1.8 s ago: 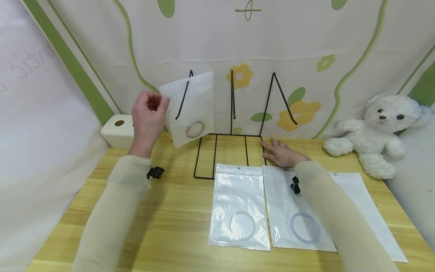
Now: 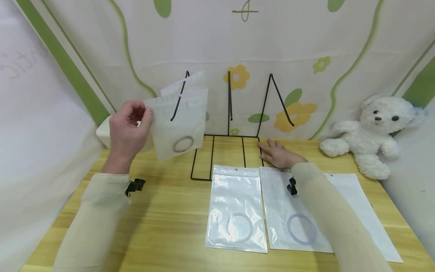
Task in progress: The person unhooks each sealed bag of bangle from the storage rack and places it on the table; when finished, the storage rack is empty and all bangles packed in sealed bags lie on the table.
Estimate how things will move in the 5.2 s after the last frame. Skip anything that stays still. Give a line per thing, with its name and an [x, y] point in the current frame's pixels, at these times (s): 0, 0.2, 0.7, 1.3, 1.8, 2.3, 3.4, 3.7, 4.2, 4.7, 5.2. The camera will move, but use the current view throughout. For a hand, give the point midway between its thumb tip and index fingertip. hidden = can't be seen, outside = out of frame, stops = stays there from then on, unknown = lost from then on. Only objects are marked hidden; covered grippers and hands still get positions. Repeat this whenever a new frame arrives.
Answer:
sealed bag with brown bangle: [178, 124] [177, 125] [176, 137] [174, 147] [169, 152] [166, 158] [174, 196] [177, 197] [181, 201] stops
left hand: [146, 109] [146, 113] [142, 120] [136, 130] [127, 136] [122, 147] [153, 163] [162, 163] [167, 168] stops

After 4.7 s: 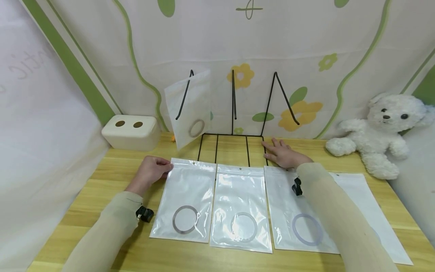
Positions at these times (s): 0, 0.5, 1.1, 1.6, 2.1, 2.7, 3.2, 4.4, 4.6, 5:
sealed bag with brown bangle: [189, 108] [189, 108] [189, 108] [189, 108] [189, 109] [190, 109] [190, 111] [189, 122] [188, 124] [188, 130]
left hand: [171, 167] [171, 167] [160, 138] [163, 107] [167, 95] [165, 93] [163, 94] [155, 104] [154, 107] [151, 112]

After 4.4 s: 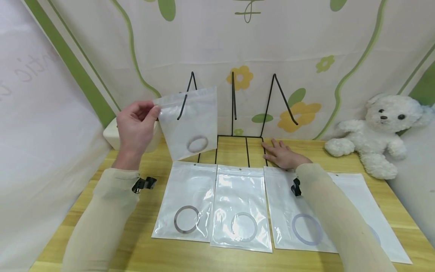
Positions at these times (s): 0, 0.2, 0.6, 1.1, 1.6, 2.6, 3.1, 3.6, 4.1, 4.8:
sealed bag with brown bangle: [189, 123] [189, 125] [188, 131] [186, 137] [184, 144] [173, 155] [141, 168] [114, 179] [126, 191] [136, 196]
left hand: [157, 106] [156, 108] [153, 113] [149, 119] [146, 125] [131, 137] [97, 150] [75, 157] [102, 157] [125, 164]

